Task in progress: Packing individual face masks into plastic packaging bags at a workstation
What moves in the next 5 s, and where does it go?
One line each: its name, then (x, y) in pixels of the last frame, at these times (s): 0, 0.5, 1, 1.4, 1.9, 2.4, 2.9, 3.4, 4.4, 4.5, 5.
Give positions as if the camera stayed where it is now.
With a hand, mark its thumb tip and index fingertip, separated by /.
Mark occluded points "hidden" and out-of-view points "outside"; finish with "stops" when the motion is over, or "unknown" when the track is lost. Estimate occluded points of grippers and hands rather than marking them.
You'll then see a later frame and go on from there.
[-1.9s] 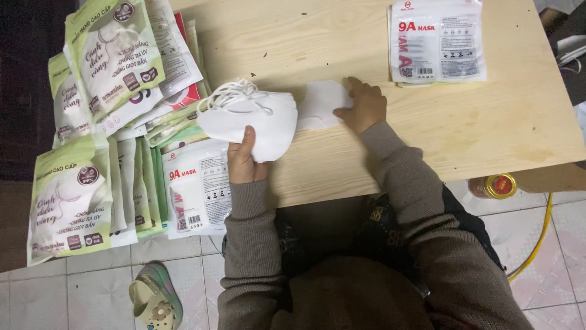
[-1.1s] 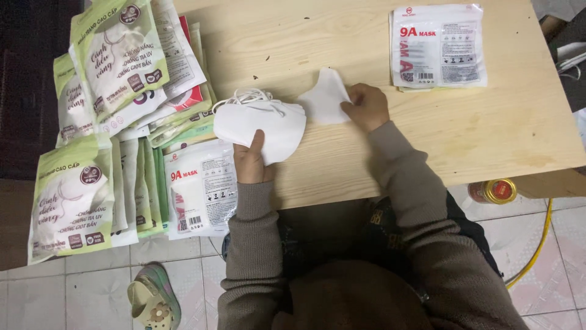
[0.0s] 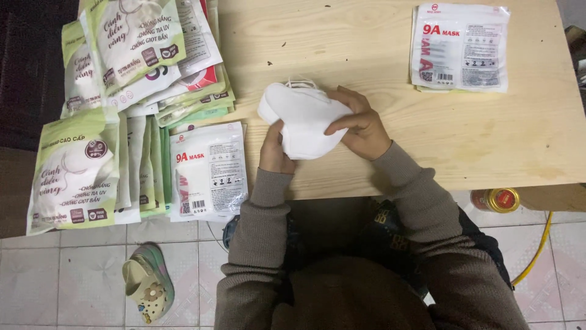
stack of white face masks: (298, 116) (315, 118) (309, 117) (318, 106) (314, 153) (306, 152) stops
left hand: (286, 115)/(291, 108) (311, 134)/(306, 117) (321, 134)/(314, 120) (310, 122)/(265, 108) (285, 117)/(306, 111) (285, 112)/(303, 118) (284, 113)/(301, 118) (284, 113)/(299, 118) stops
right hand: (324, 135)/(325, 132) (331, 148)/(341, 84) (324, 134)/(354, 75) (332, 124)/(338, 102) (313, 162)/(312, 148) (325, 155)/(315, 129) (322, 146)/(318, 107) (319, 156)/(315, 134) (321, 152)/(313, 134) (321, 151)/(313, 133) (318, 158)/(314, 133)

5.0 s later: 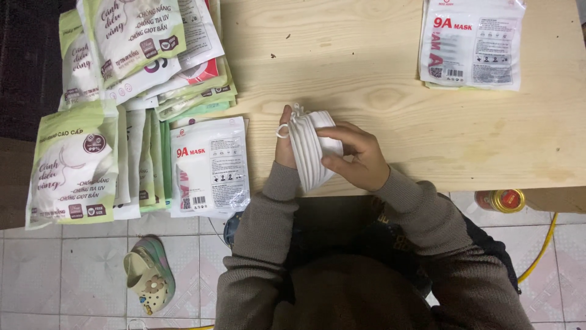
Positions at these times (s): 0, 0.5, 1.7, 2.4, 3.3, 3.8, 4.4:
stack of white face masks: (313, 148) (314, 149) (316, 149) (316, 148) (328, 128) (339, 133) (318, 131)
left hand: (287, 112)/(298, 114) (288, 112)/(298, 114) (290, 114)/(296, 113) (290, 114)/(295, 112) (338, 143)/(333, 127) (339, 149)/(339, 135) (331, 147)/(328, 139)
right hand: (321, 158)/(318, 132) (323, 156)/(318, 135) (333, 142)/(323, 124) (329, 149)/(325, 124) (355, 126)/(363, 91) (360, 139)/(360, 119) (444, 83)/(442, 72)

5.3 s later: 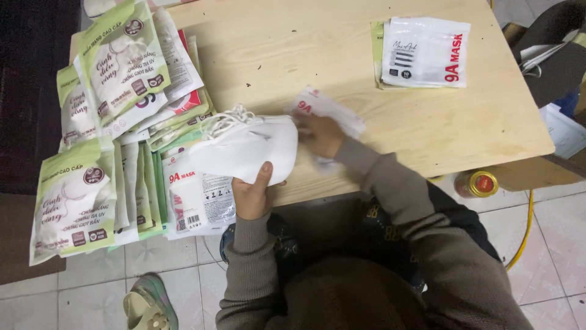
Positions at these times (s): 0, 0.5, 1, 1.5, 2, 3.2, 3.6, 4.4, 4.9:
stack of white face masks: (247, 148) (328, 148) (398, 175) (417, 156) (410, 153) (355, 162) (351, 161) (341, 159) (312, 154)
white 9A MASK plastic bag: (328, 124) (311, 127) (311, 127) (303, 127) (284, 132) (299, 143) (288, 151) (312, 149) (306, 153)
left hand: (269, 162)/(263, 157) (323, 168)/(317, 170) (369, 160)/(367, 144) (348, 115)/(321, 83) (312, 151)/(307, 134) (323, 147)/(322, 149) (325, 147)/(320, 133) (341, 152)/(344, 131) (348, 160)/(350, 138)
right hand: (296, 137)/(291, 112) (344, 161)/(338, 142) (404, 181)/(400, 173) (432, 167)/(433, 152) (423, 164)/(430, 147) (364, 166)/(361, 145) (358, 165)/(358, 146) (339, 163)/(340, 152) (334, 172)/(332, 170)

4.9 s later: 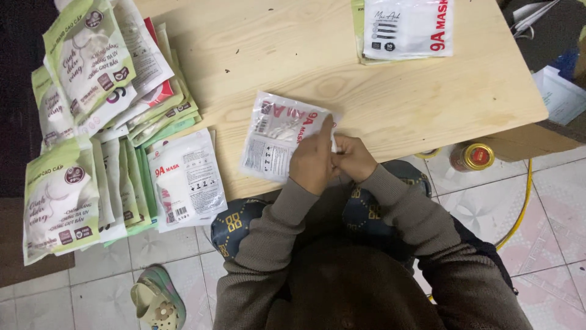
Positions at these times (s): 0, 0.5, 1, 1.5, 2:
white 9A MASK plastic bag: (287, 138) (289, 141) (292, 145) (291, 128) (279, 174)
left hand: (330, 142)/(330, 119) (328, 146)/(331, 124) (316, 205)/(312, 155) (258, 161)/(260, 148) (241, 176)/(247, 178)
right hand: (321, 155)/(319, 152) (313, 154)/(311, 150) (327, 148)/(319, 143) (329, 141)/(344, 86) (297, 146)/(296, 137)

